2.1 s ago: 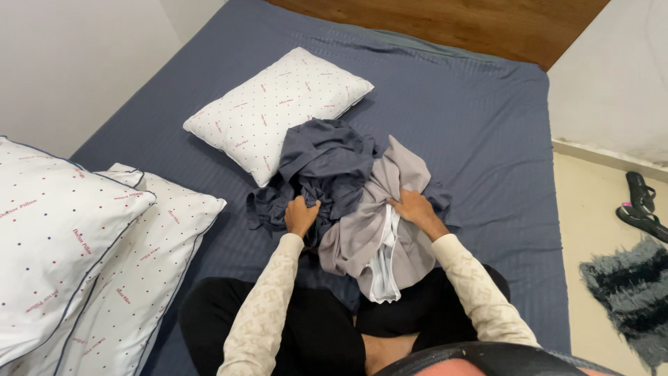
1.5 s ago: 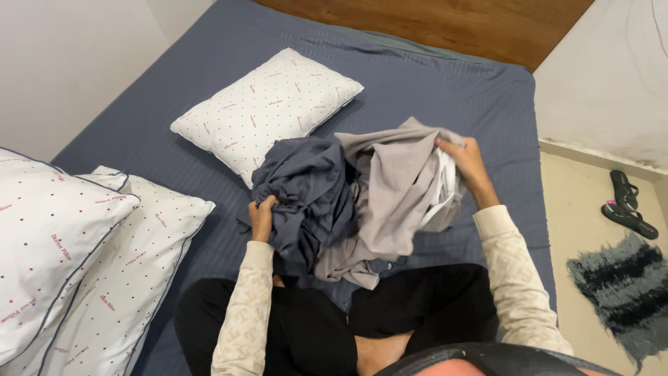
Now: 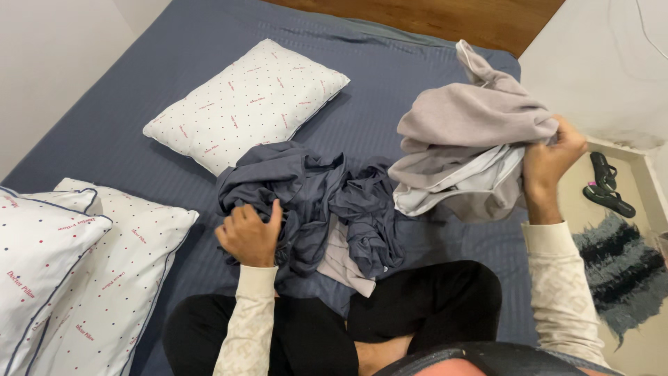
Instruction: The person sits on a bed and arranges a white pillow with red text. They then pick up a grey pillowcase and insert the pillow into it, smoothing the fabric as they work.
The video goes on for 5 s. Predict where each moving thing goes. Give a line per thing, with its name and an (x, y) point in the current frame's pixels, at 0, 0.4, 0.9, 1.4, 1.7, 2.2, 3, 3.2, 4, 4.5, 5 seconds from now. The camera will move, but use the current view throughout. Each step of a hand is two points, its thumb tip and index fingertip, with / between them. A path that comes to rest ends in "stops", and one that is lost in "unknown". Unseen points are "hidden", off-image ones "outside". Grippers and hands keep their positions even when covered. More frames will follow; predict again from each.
dark grey pillowcase bundle: (292, 204) (256, 221) (256, 221) (256, 221) (256, 221) (256, 221) (309, 223) (310, 228) (379, 195) (415, 149) (428, 144)
beige-grey pillowcase: (470, 146) (435, 185) (458, 173) (420, 139) (357, 200) (400, 169) (375, 147) stops
beige-grey pillowcase: (342, 259) (347, 264) (318, 199) (317, 241) (311, 295) (351, 232) hidden hidden hidden hidden hidden
left hand: (278, 207)/(255, 217) (338, 255)/(340, 244) (261, 172)/(271, 165) (271, 209)/(287, 202) (307, 235)/(310, 222) (326, 237)/(332, 221) (283, 227)/(242, 199) (290, 227)/(254, 206) (297, 197)/(302, 194) (278, 210)/(279, 206) (287, 224)/(287, 220)
right hand: (541, 127)/(536, 118) (483, 156)/(486, 145) (501, 152)/(506, 139) (424, 175)/(406, 161) (329, 262)/(320, 216) (392, 191)/(404, 172) (406, 200)/(404, 184) (379, 222)/(388, 181) (408, 181)/(422, 169) (400, 181)/(402, 167) (385, 202)/(376, 192)

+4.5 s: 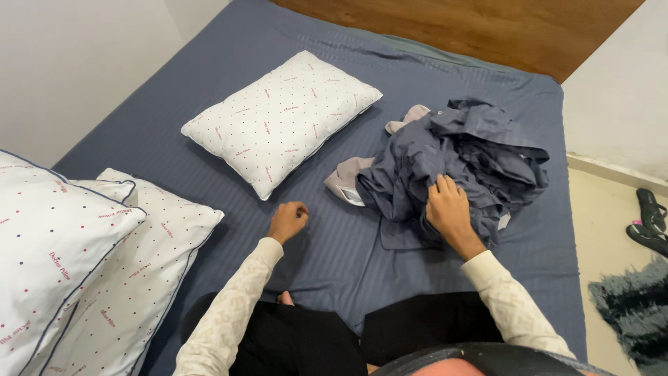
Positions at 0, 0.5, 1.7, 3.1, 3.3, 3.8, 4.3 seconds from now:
white dotted pillow with red text: (281, 120) (281, 120) (281, 120) (271, 189) (281, 188) (321, 239) (329, 251)
dark grey pillowcase bundle: (457, 170) (467, 166) (489, 152) (490, 172) stops
left hand: (305, 215)/(305, 212) (311, 230)/(312, 226) (305, 225)/(308, 221) (254, 210)/(218, 196) (244, 202)/(204, 201) (241, 214)/(233, 219) (305, 224)/(304, 201)
right hand: (430, 199)/(434, 185) (411, 220)/(403, 208) (487, 191)/(487, 176) (375, 165)/(380, 158) (374, 167)/(383, 166) (438, 257)/(439, 242) (359, 228)/(359, 201)

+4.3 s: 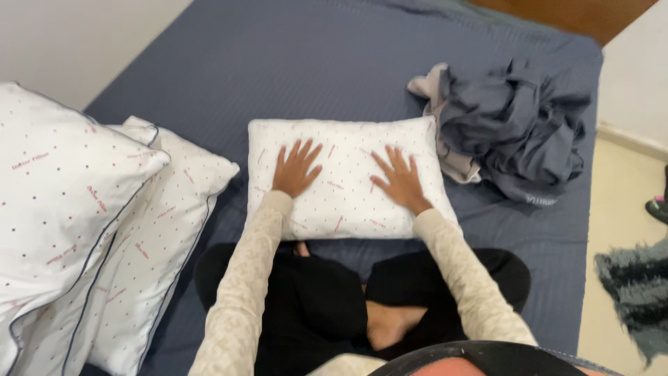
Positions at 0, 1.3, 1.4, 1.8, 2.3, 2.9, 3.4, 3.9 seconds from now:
white dotted pillow with red text: (347, 178) (343, 184) (351, 183) (356, 165) (356, 161) (351, 170) (352, 172) (349, 167)
left hand: (319, 172)/(319, 149) (255, 175)/(256, 170) (259, 186)/(259, 169) (316, 174)/(311, 145) (331, 176)/(328, 150) (338, 171)/(339, 146) (369, 158)/(371, 136) (368, 144)/(372, 123)
right hand: (372, 179)/(373, 153) (427, 184)/(442, 163) (439, 173)/(455, 153) (377, 188)/(379, 159) (379, 189)/(380, 160) (393, 163)/(400, 134) (404, 159)/(414, 133) (398, 158)/(408, 130)

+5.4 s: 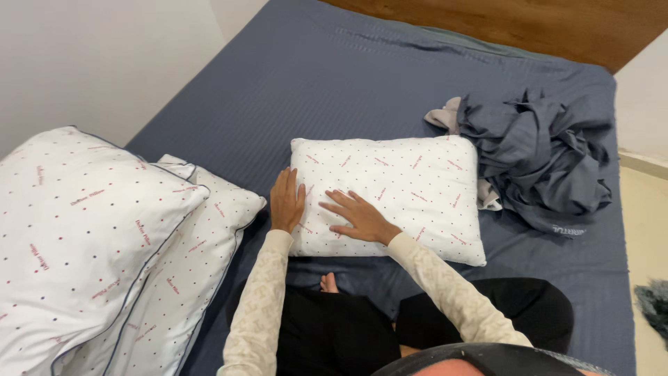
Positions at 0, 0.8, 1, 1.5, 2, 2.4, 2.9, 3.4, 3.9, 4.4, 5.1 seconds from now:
white dotted pillow with red text: (386, 197) (375, 189) (375, 191) (375, 194) (375, 172) (388, 185) (375, 209) (376, 204) (378, 198) (377, 198) (376, 205)
dark grey pillowcase bundle: (539, 157) (539, 157) (539, 157) (539, 157) (539, 157) (539, 157) (539, 157) (539, 157) (549, 143) (548, 132) (547, 147)
left hand: (302, 184)/(294, 168) (358, 194)/(358, 170) (366, 184)/(361, 161) (340, 162)/(331, 142) (282, 168)/(284, 157) (287, 204)/(280, 210) (281, 212)/(278, 213) (347, 200)/(341, 174) (377, 193)/(368, 165) (378, 195)/(373, 167) (360, 190)/(356, 168)
right hand: (331, 229)/(323, 201) (413, 191)/(421, 165) (422, 188)/(428, 161) (455, 171)/(475, 155) (474, 151)/(480, 142) (517, 197)/(495, 201) (474, 205)/(475, 195) (401, 205)/(408, 178) (483, 168)/(490, 142) (476, 169)/(488, 148) (406, 199)/(416, 173)

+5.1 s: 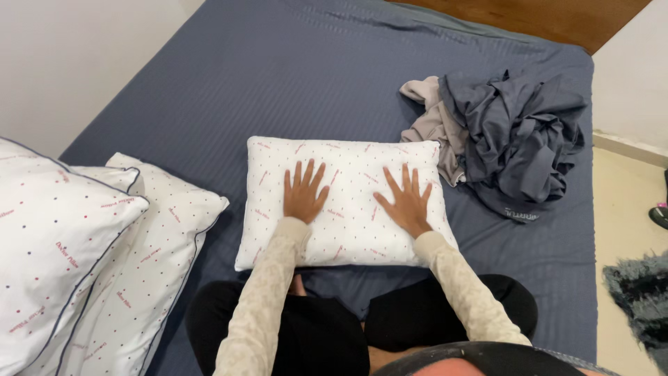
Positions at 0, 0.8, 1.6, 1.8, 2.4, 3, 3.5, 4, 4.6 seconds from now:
left hand: (327, 188)/(323, 165) (353, 212)/(353, 187) (312, 205)/(308, 176) (268, 185)/(242, 178) (230, 205)/(234, 187) (219, 224)/(219, 223) (330, 215)/(327, 185) (338, 183)/(330, 153) (359, 193)/(353, 168)
right hand: (374, 196)/(385, 169) (363, 219)/(369, 191) (385, 206)/(393, 179) (416, 190)/(435, 169) (457, 206)/(450, 192) (251, 251)/(245, 224) (372, 217)/(382, 185) (390, 185)/(402, 156) (396, 186)/(409, 161)

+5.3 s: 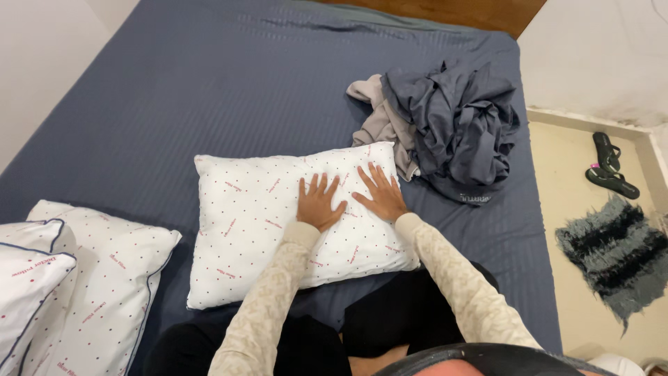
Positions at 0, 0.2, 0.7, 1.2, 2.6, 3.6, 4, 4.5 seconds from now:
left hand: (344, 203)/(336, 177) (338, 184)/(333, 159) (256, 222)/(244, 195) (233, 221)/(228, 200) (281, 211)/(272, 183) (313, 199)/(312, 175) (269, 237)/(269, 210) (171, 211)/(183, 201)
right hand: (354, 192)/(360, 163) (363, 179)/(369, 150) (334, 236)/(328, 204) (302, 234)/(297, 198) (319, 208)/(326, 177) (363, 183)/(370, 154) (351, 230)/(355, 198) (217, 242)/(210, 206)

